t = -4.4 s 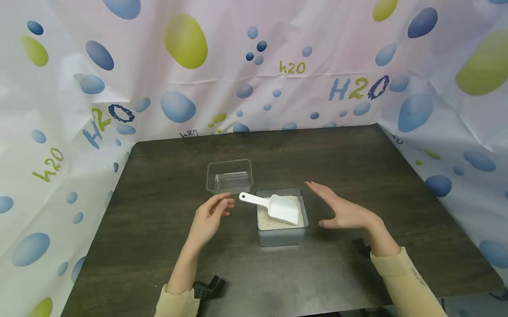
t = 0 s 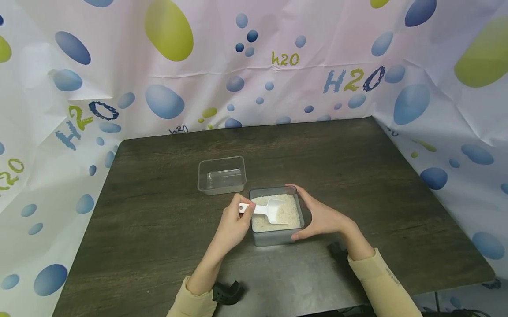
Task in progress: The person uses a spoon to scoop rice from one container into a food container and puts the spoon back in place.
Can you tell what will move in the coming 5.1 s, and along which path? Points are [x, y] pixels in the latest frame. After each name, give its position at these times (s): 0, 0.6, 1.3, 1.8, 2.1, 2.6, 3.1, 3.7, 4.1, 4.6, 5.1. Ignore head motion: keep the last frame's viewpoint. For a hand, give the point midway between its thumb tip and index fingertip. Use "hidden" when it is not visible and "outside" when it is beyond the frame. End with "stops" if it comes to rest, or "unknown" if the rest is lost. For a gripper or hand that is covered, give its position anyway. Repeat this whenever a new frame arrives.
white plastic scoop: [271, 210] [270, 211] [264, 209] [261, 207] [259, 205] [247, 197] [231, 185] [215, 173] [214, 173] [220, 174] [222, 175]
left hand: [252, 206] [248, 207] [236, 210] [235, 212] [233, 210] [221, 202] [204, 192] [190, 181] [190, 177] [198, 174] [202, 172]

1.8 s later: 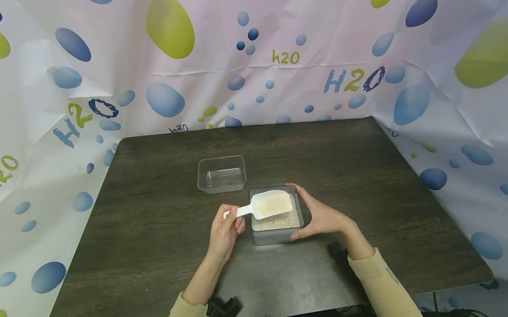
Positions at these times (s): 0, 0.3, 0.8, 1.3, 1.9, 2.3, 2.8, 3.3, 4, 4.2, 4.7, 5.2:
white plastic scoop: [261, 206] [259, 204] [247, 195] [231, 183] [215, 171] [214, 171] [219, 172] [221, 174] [220, 172] [221, 172] [222, 168] [229, 174]
left hand: [235, 210] [233, 209] [221, 201] [204, 190] [190, 179] [190, 176] [198, 172] [202, 171] [206, 167] [206, 167] [201, 168] [202, 175]

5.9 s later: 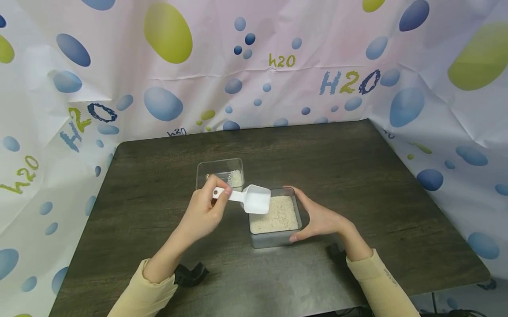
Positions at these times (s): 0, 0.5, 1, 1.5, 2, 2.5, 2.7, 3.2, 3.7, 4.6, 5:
white plastic scoop: [249, 198] [251, 200] [257, 203] [259, 205] [262, 206] [264, 205] [263, 206] [260, 207] [259, 206] [260, 205] [257, 202]
left hand: [229, 192] [241, 194] [250, 196] [248, 197] [248, 200] [246, 202] [245, 202] [237, 206] [234, 207] [233, 207] [230, 206]

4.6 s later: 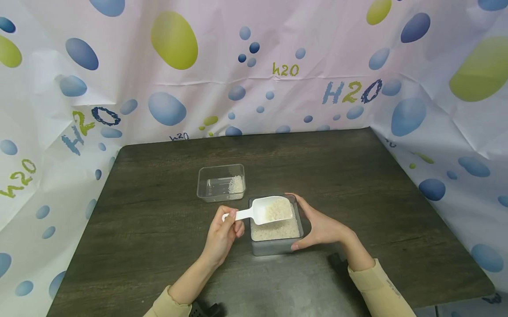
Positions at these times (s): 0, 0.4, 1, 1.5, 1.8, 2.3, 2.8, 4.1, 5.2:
white plastic scoop: [261, 211] [259, 208] [232, 186] [213, 180] [212, 183] [213, 185] [213, 186] [232, 185] [259, 210]
left hand: [234, 213] [231, 211] [203, 193] [188, 189] [190, 189] [192, 188] [195, 185] [206, 188] [253, 207]

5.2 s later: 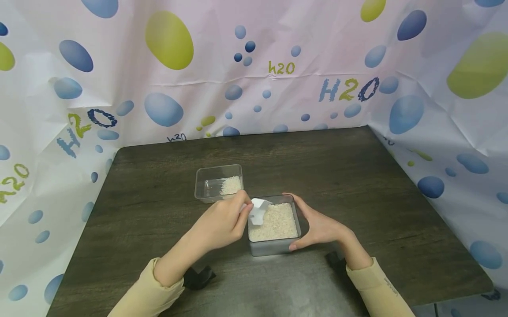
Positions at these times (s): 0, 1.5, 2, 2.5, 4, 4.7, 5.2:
white plastic scoop: [256, 210] [258, 215] [260, 213] [260, 211] [258, 207] [244, 192] [211, 176]
left hand: [250, 207] [249, 211] [246, 207] [240, 207] [233, 209] [217, 196] [186, 183]

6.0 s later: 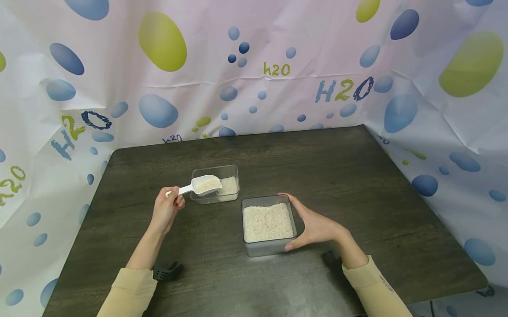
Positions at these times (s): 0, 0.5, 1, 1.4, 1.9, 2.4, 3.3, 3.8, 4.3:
white plastic scoop: [198, 186] [204, 186] [204, 184] [209, 179] [224, 184] [240, 205] [252, 216] stops
left hand: [175, 189] [185, 182] [197, 179] [201, 181] [199, 180] [224, 195] [245, 212] [241, 212] [241, 208]

